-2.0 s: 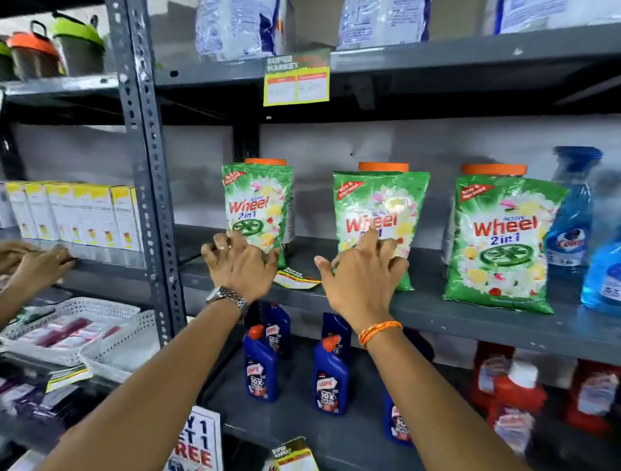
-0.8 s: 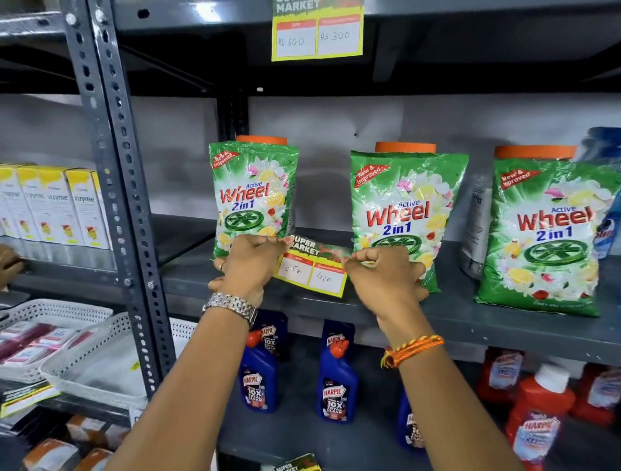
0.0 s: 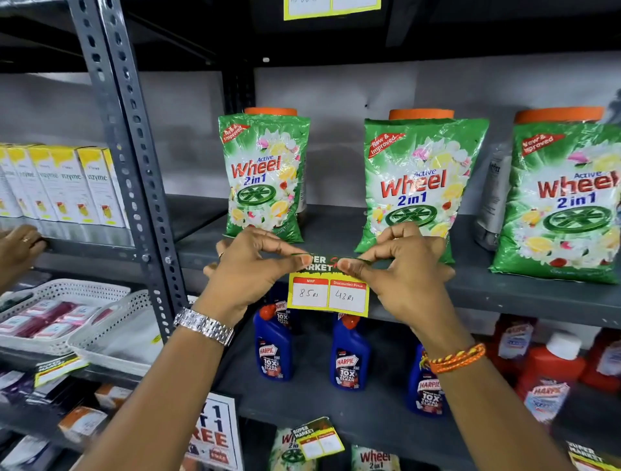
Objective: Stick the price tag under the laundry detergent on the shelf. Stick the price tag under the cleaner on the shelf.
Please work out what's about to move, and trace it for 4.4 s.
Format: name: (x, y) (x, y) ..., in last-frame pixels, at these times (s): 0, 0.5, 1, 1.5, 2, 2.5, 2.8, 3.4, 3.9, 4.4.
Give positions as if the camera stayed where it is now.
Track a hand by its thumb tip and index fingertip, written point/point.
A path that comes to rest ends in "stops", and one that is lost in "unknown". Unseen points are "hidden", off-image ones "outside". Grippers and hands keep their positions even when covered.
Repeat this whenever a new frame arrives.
yellow and green price tag: (329, 286) (306, 309) (302, 294) (303, 291) (304, 290) (307, 290) (306, 289) (311, 293) (311, 293) hidden
left hand: (310, 256)/(306, 256) (290, 288)/(284, 283) (284, 272)/(277, 267) (287, 267)/(281, 262) (285, 267)/(272, 264) (286, 314)/(291, 281) (286, 313)/(292, 279) (327, 338)/(322, 307) (608, 331)/(556, 301) outside
right hand: (337, 262)/(356, 268) (315, 293)/(331, 295) (311, 279)/(330, 286) (312, 275)/(331, 282) (311, 276)/(335, 284) (365, 289)/(365, 273) (409, 289)/(403, 273) (447, 303)/(424, 276) outside outside

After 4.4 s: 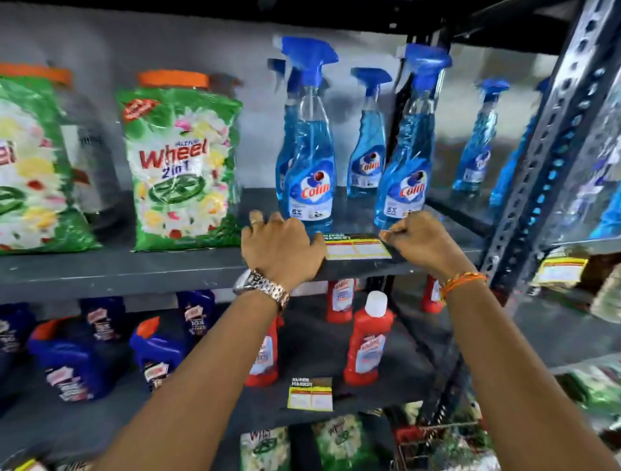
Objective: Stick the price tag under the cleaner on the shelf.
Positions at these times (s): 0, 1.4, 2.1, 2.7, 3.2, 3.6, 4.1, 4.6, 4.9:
yellow and green price tag: (354, 247) (354, 236) (353, 278) (339, 290) (339, 290) (337, 284) (336, 283) (335, 280) (330, 280)
left hand: (318, 233)/(293, 243) (341, 213)/(325, 213) (337, 253)/(329, 250) (326, 264)/(308, 260) (323, 264)/(305, 259) (322, 260)/(301, 255) (324, 260)/(300, 255) (303, 271)/(272, 249) (276, 288)/(250, 249)
right hand: (376, 233)/(390, 249) (376, 208)/(378, 211) (370, 247)/(376, 248) (360, 270)/(364, 266) (358, 270)/(363, 267) (362, 260)/(367, 262) (362, 266)/(368, 264) (371, 269)/(381, 250) (354, 312)/(339, 274)

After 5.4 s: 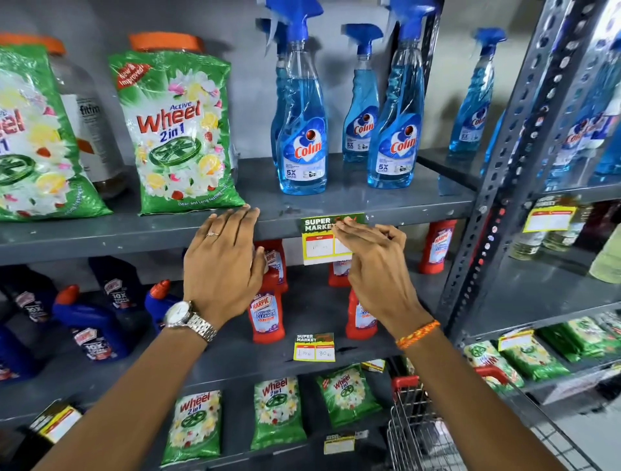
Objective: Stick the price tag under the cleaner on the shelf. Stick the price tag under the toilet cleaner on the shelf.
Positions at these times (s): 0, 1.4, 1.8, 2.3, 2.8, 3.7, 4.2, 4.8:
yellow and green price tag: (314, 347) (317, 346) (313, 348) (315, 354) (323, 361) (328, 376) (328, 373) (328, 371)
left hand: (257, 247)/(249, 210) (300, 342)/(297, 339) (297, 337)/(292, 330) (302, 333)/(298, 342) (307, 345)/(303, 349) (314, 369)/(308, 368) stops
right hand: (362, 254)/(335, 230) (330, 340)/(334, 345) (326, 335)/(332, 343) (334, 342)/(332, 343) (338, 344)/(338, 349) (345, 366)/(348, 363) stops

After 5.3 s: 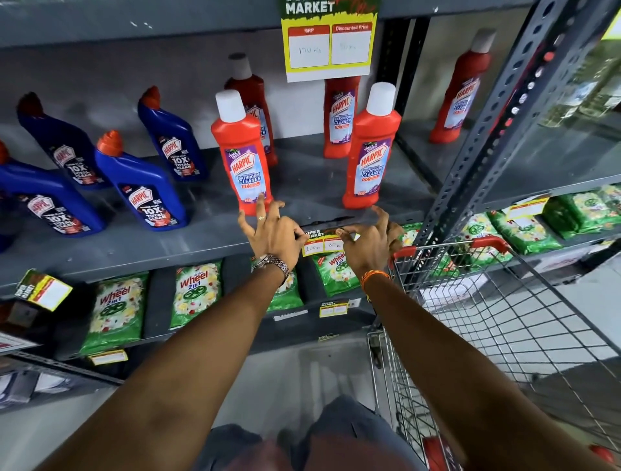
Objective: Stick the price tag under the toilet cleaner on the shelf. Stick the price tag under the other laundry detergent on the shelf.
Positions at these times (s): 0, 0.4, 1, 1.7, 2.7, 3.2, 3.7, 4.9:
yellow and green price tag: (44, 289) (44, 289) (44, 289) (44, 289) (44, 289) (44, 289) (38, 291) (33, 298)
left hand: (306, 237)/(300, 235) (306, 236)/(297, 237) (269, 257)/(253, 223) (260, 278)/(251, 231) (128, 298)/(100, 258) (5, 316)/outside (31, 300)/(28, 305) (3, 291)/outside
right hand: (339, 235)/(345, 234) (342, 235)/(348, 238) (342, 264)/(344, 230) (326, 274)/(322, 246) (177, 261)/(181, 243) (44, 282)/(54, 256) (36, 275)/(46, 268) (46, 288)/(63, 285)

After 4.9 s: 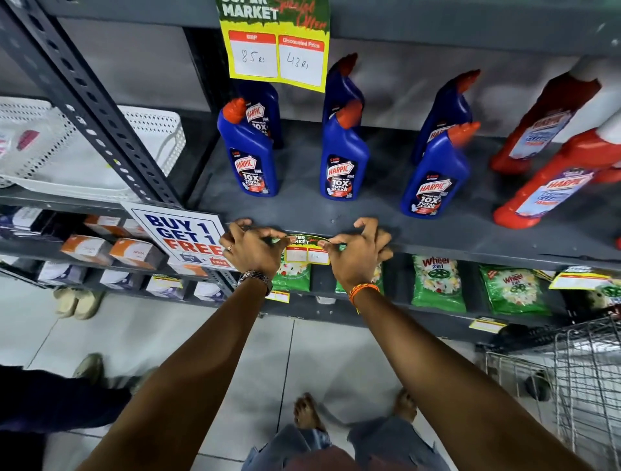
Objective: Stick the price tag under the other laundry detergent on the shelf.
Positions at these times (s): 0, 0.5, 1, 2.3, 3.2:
left hand: (293, 238)/(265, 236) (289, 237)/(280, 234) (286, 235)/(281, 231) (282, 269)/(287, 237) (280, 276)/(287, 249)
right hand: (322, 245)/(332, 246) (323, 247)/(330, 246) (321, 244)/(329, 244) (333, 267)/(331, 253) (352, 275)/(336, 244)

